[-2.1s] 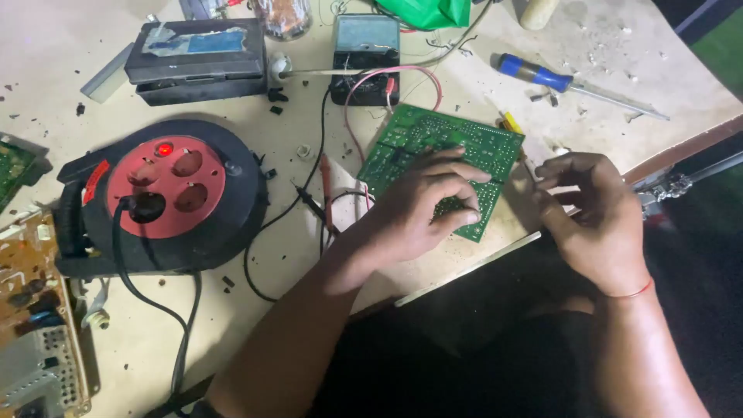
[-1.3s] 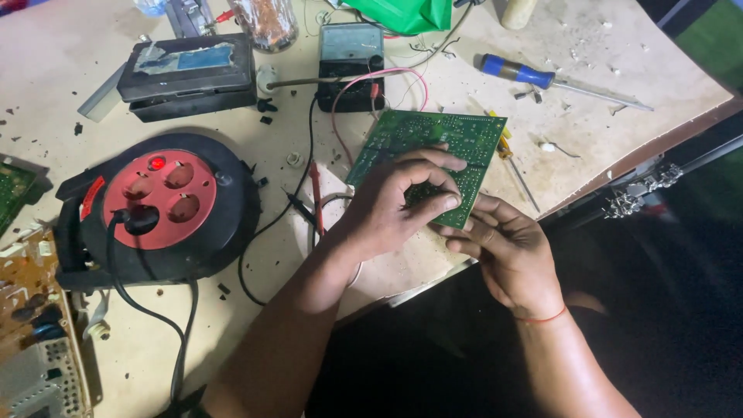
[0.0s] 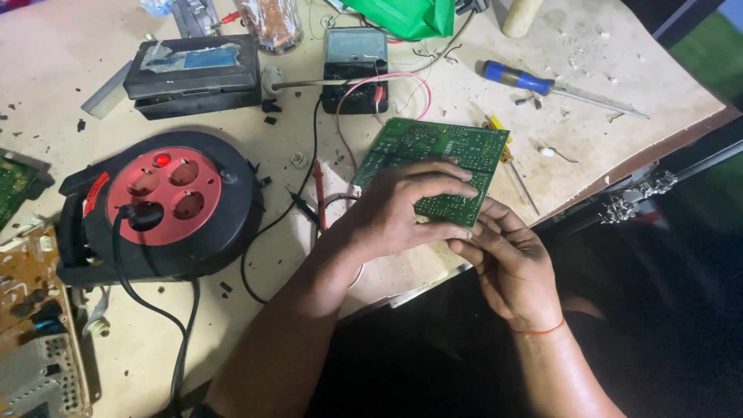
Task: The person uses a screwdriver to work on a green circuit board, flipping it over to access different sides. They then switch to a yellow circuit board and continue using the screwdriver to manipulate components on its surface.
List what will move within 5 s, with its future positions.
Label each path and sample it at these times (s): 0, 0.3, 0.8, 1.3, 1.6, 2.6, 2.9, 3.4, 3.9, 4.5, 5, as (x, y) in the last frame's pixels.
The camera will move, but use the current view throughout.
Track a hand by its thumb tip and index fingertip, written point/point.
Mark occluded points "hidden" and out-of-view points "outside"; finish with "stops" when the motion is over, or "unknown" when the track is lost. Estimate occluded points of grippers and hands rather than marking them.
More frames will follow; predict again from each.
circuit board with green and yellow sides: (433, 171) (434, 167) (433, 167) (434, 167) (434, 168) (435, 157) (429, 134) (441, 139) (449, 213) (445, 241) (443, 243)
yellow and black handled screwdriver: (515, 173) (515, 173) (515, 173) (515, 173) (515, 173) (538, 158) (545, 154) (612, 169) (549, 173) (521, 144) (495, 102)
left hand: (463, 236)/(473, 197) (468, 230)/(477, 194) (468, 224)/(480, 189) (471, 224)/(482, 158) (470, 225)/(484, 161) (474, 216)/(473, 164) (459, 183)/(459, 139) (363, 133)/(377, 127) (400, 137)/(407, 126) (423, 153)/(434, 150) (422, 155)/(431, 190)
right hand: (474, 230)/(470, 202) (481, 223)/(468, 198) (484, 215)/(469, 192) (482, 208)/(469, 192) (482, 207)/(469, 195) (510, 156)/(513, 153) (551, 151)/(561, 142) (634, 173)/(683, 106) (570, 176)/(633, 151) (537, 137)/(584, 92) (498, 99)/(522, 13)

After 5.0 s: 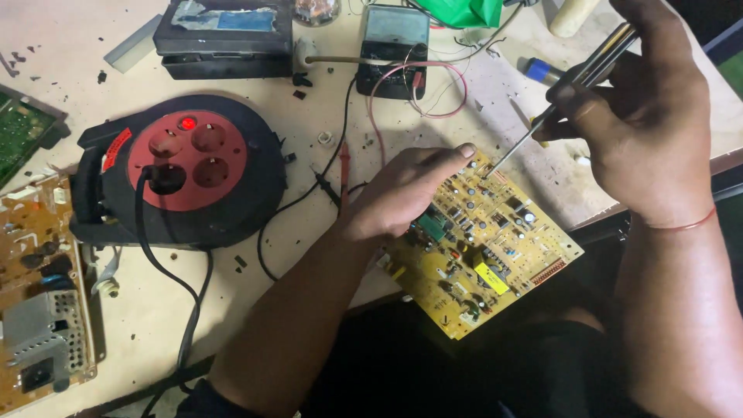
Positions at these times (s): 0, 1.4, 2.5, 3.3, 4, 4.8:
circuit board with green and yellow sides: (476, 242) (463, 259) (464, 201) stops
yellow and black handled screwdriver: (562, 99) (598, 235) (535, 281) (531, 280) (530, 275) (530, 270)
left hand: (469, 147)/(468, 185) (541, 224)/(545, 206) (512, 266)/(535, 169) (505, 271)/(531, 190) (503, 268)/(527, 217) (504, 267)/(536, 215)
right hand: (561, 96)/(608, 4) (590, 224)/(580, 232) (523, 284)/(508, 291) (523, 284)/(504, 288) (521, 279)/(501, 285) (519, 276)/(511, 283)

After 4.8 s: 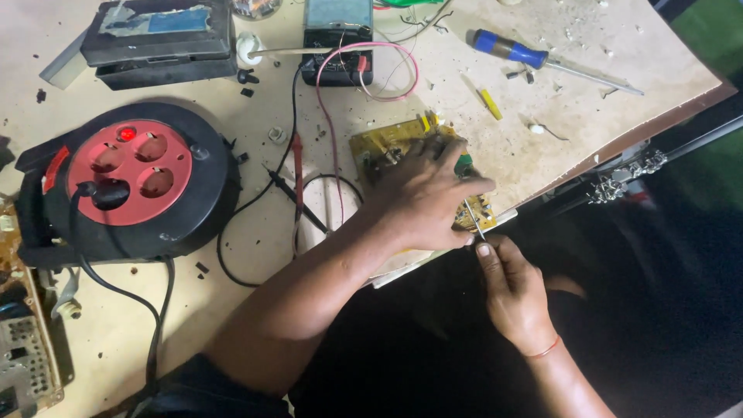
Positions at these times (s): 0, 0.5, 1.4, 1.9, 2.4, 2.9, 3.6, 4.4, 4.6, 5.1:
yellow and black handled screwdriver: (485, 244) (490, 243) (500, 238) (500, 233) (500, 232) (499, 230) (493, 239) (480, 238) stops
right hand: (482, 250)/(477, 258) (483, 257)/(490, 233) (492, 255)/(491, 233) (498, 254)/(491, 240) (501, 252)/(488, 232) (503, 253)/(488, 232) (493, 257)/(497, 229) (485, 244)/(476, 259) stops

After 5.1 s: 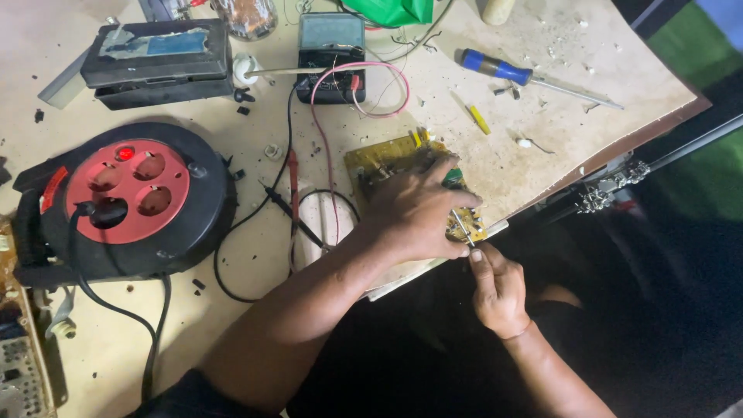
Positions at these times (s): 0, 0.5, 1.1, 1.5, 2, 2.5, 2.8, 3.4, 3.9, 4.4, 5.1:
yellow and black handled screwdriver: (474, 247) (484, 240) stops
left hand: (462, 249)/(475, 202) (462, 259)/(475, 204) (469, 258)/(479, 207) (467, 258)/(481, 210) (471, 256)/(482, 209) (479, 258)/(485, 206) (468, 260)/(478, 190) (472, 252)/(478, 198) (457, 260)/(480, 212) stops
right hand: (477, 250)/(467, 266) (479, 251)/(489, 260) (481, 255)/(488, 257) (482, 257)/(491, 261) (482, 253)/(503, 265) (482, 256)/(495, 259) (485, 257)/(491, 262) (478, 251)/(480, 255) (477, 256)/(482, 259) (476, 254)/(497, 269) (477, 259)/(489, 265)

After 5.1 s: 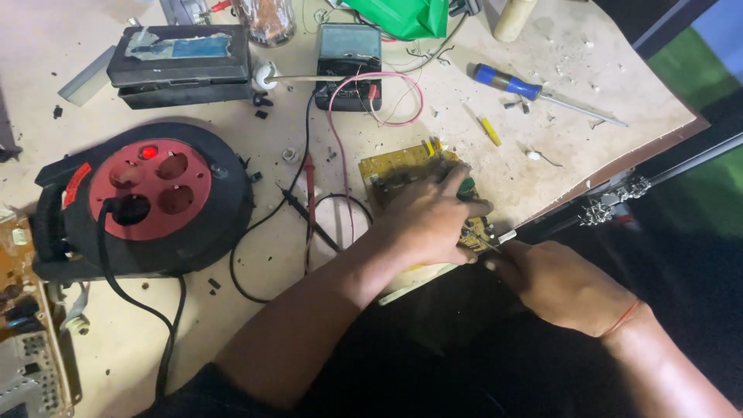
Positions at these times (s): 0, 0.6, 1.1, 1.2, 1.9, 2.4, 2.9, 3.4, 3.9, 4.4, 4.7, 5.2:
circuit board with green and yellow sides: (427, 202) (430, 203) (429, 203) (430, 204) (455, 169) (457, 174) (453, 175) (452, 176) (455, 175) (462, 179) (469, 183) (466, 184)
yellow and black handled screwdriver: (497, 251) (563, 256) (534, 261) (540, 261) (530, 210) (543, 172) (513, 162) (506, 161) (503, 165) (535, 175) (561, 188) (555, 202)
left hand: (469, 267)/(487, 212) (473, 266)/(490, 203) (479, 238)/(479, 231) (479, 237)/(480, 231) (448, 132)/(457, 113) (451, 139)/(463, 121) (452, 139)/(461, 129) (444, 136)/(454, 122) (445, 140)/(455, 131) (458, 151)/(469, 141) (468, 161)/(475, 147) (468, 160)/(470, 151)
right hand: (488, 266)/(498, 272) (517, 270)/(530, 248) (485, 253)/(500, 243) (488, 252)/(503, 242) (461, 232)/(520, 143) (462, 196)/(510, 108) (435, 199)/(498, 99) (434, 199)/(497, 100) (435, 205)/(504, 102) (464, 196)/(511, 104) (494, 176)/(505, 168) (487, 179)/(494, 168)

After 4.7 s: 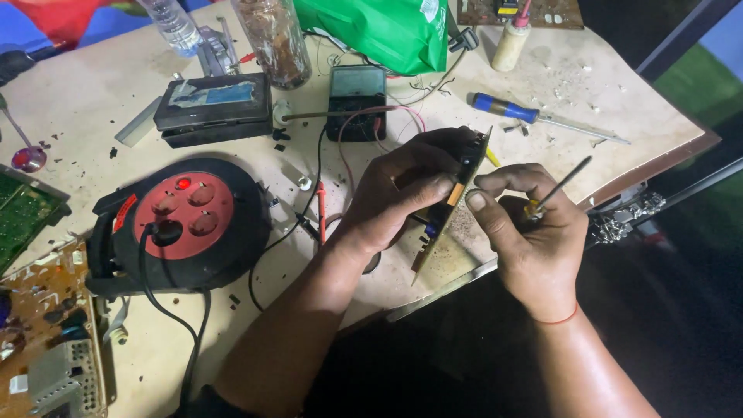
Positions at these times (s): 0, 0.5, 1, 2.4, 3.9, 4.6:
circuit board with green and yellow sides: (453, 203) (449, 204) (455, 206) (437, 193) (452, 186) (438, 188)
yellow and black handled screwdriver: (539, 206) (531, 218) (519, 213) (520, 248) (502, 236) (480, 245)
left hand: (449, 183)/(456, 171) (447, 182)/(451, 174) (455, 187)/(464, 176) (443, 167)/(445, 159) (407, 196)/(425, 148) (404, 212)/(386, 200)
right hand: (476, 196)/(486, 189) (469, 199)/(475, 189) (481, 199)/(484, 195) (479, 242)/(479, 235) (452, 260)/(471, 201) (428, 282)/(456, 201)

